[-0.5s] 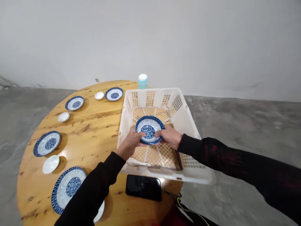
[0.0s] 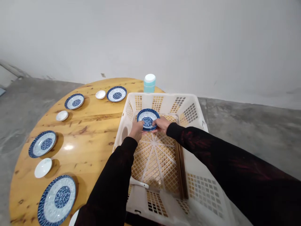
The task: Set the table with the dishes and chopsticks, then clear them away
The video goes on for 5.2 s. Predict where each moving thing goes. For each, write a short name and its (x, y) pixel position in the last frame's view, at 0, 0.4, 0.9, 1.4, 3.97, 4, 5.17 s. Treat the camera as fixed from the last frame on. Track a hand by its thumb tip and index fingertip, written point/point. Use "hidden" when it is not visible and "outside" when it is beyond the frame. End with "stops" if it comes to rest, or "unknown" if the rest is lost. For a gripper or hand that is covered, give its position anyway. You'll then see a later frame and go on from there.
stack of blue-and-white bowls: (148, 119) (145, 114) (145, 113) (148, 115) stops
left hand: (146, 122)/(144, 120) (143, 115)/(141, 114) unknown
right hand: (152, 126)/(150, 121) (148, 119)/(148, 115) (145, 117)/(147, 115) (166, 122)/(165, 118) outside outside outside

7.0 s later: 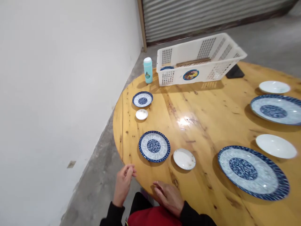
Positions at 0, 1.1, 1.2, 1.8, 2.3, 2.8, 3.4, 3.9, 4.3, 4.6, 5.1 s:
blue-and-white patterned plate: (142, 100) (145, 100) (144, 97) (155, 126) (157, 155) (158, 148) (158, 147) (154, 145) (151, 167) (160, 181) outside
left hand: (133, 167)/(136, 168) (137, 101)/(136, 103) (136, 101)/(137, 102) (139, 121)/(137, 124) (143, 143)/(137, 146) (144, 137)/(139, 140) (145, 135)/(139, 137) (145, 134)/(144, 137) (143, 152)/(142, 154) (151, 164)/(151, 167) outside
right hand: (156, 188)/(153, 185) (147, 170)/(149, 172) (149, 170)/(150, 172) (162, 151)/(163, 150) (163, 162)/(164, 166) (165, 157)/(173, 157) (165, 155)/(173, 155) (159, 155)/(158, 155) (154, 180)/(154, 179) (169, 206)/(167, 202) outside

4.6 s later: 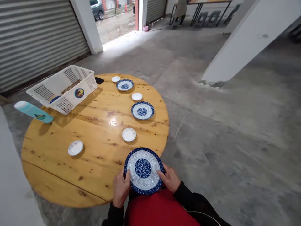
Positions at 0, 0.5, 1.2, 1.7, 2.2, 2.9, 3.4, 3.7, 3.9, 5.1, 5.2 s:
blue-and-white patterned plate: (143, 169) (194, 159) (174, 120) (156, 110) (148, 111) (145, 113) (144, 113) (148, 114) (151, 116) (172, 79) (169, 78)
left hand: (127, 170)/(130, 172) (178, 160)/(179, 165) (163, 126)/(164, 128) (148, 117)/(149, 119) (144, 117)/(143, 121) (141, 119)/(139, 123) (140, 114)/(140, 118) unknown
right hand: (157, 170)/(156, 172) (210, 158)/(208, 161) (183, 115)/(183, 119) (162, 104)/(164, 106) (152, 106)/(149, 105) (149, 108)/(147, 107) (147, 109)/(146, 109) unknown

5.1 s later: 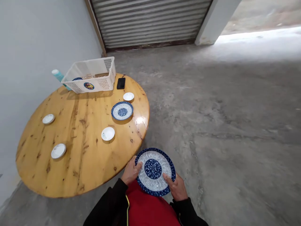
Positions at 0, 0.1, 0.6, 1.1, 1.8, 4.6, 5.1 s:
blue-and-white patterned plate: (154, 171) (154, 166) (146, 133) (130, 114) (125, 112) (152, 98) (170, 77)
left hand: (143, 162)/(142, 161) (143, 157)/(143, 156) (134, 130)/(135, 131) (119, 117)/(122, 119) (116, 118)/(115, 118) unknown
right hand: (164, 172)/(162, 170) (164, 166)/(163, 165) (152, 128)/(153, 132) (136, 110)/(137, 112) (131, 107)/(129, 107) (156, 95)/(154, 98) (174, 72)/(172, 78)

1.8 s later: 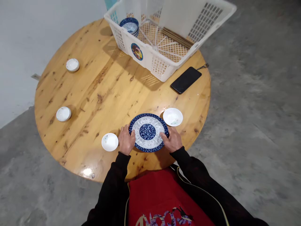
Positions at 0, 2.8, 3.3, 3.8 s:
blue-and-white patterned plate: (148, 132) (203, 167) (294, 173) (289, 113)
right hand: (162, 133)/(161, 126) (215, 176)/(206, 165) outside/(289, 165) (300, 108)/(276, 112)

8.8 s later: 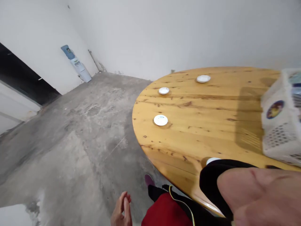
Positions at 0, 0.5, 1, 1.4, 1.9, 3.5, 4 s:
small white dish: (203, 79) (203, 79) (203, 79) (203, 79) (203, 79) hidden (170, 90)

